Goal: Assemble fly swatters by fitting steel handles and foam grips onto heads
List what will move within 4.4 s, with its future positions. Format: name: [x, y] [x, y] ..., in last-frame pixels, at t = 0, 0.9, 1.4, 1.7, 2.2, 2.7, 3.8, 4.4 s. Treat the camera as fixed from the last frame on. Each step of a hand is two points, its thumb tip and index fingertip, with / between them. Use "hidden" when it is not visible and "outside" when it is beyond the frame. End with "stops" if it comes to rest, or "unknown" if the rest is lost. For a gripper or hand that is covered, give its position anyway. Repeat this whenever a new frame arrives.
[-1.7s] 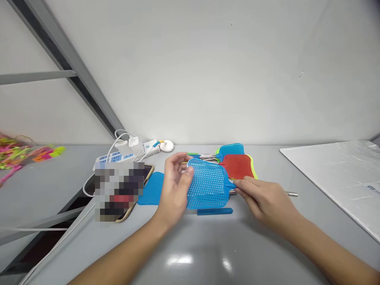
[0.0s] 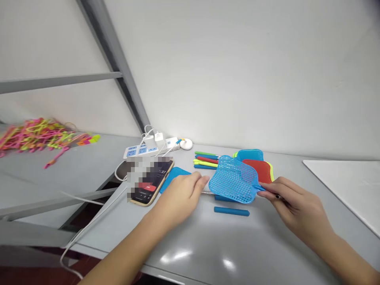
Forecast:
blue mesh swatter head: [234, 180] [183, 183] [177, 184] [175, 181] stops
steel handle rod: hidden [221, 187] [249, 193] [237, 180] [237, 181] [235, 181] [240, 187] [239, 189]
steel handle rod: [232, 194] [232, 194] [232, 194] [232, 194] [232, 194] [232, 194] [239, 192] [239, 193]
blue foam grip: [232, 211] [232, 211] [232, 211] [232, 211] [232, 211] [232, 211] [230, 207] [230, 201]
left hand: [206, 179]/[202, 194] [175, 213]/[179, 207] [210, 193]/[210, 195] [221, 176]/[216, 183] [220, 176]/[218, 181] [220, 180]/[219, 183] [235, 210]/[236, 190] [233, 205]/[236, 193]
right hand: [266, 192]/[259, 190] [191, 189]/[197, 189] [219, 188]/[213, 180] [248, 189]/[246, 181] [254, 186]/[249, 185] [251, 185]/[247, 185] [257, 193]/[255, 194] [259, 183]/[255, 188]

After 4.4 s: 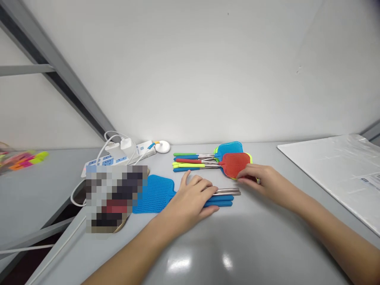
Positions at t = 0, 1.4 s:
steel handle rod: [223, 189] [190, 196]
steel handle rod: [223, 193] [190, 200]
red fly swatter: [226, 165] [248, 203]
left hand: [218, 209]/[220, 194] [228, 209]/[233, 200]
right hand: [240, 179]/[238, 184] [259, 212]/[257, 213]

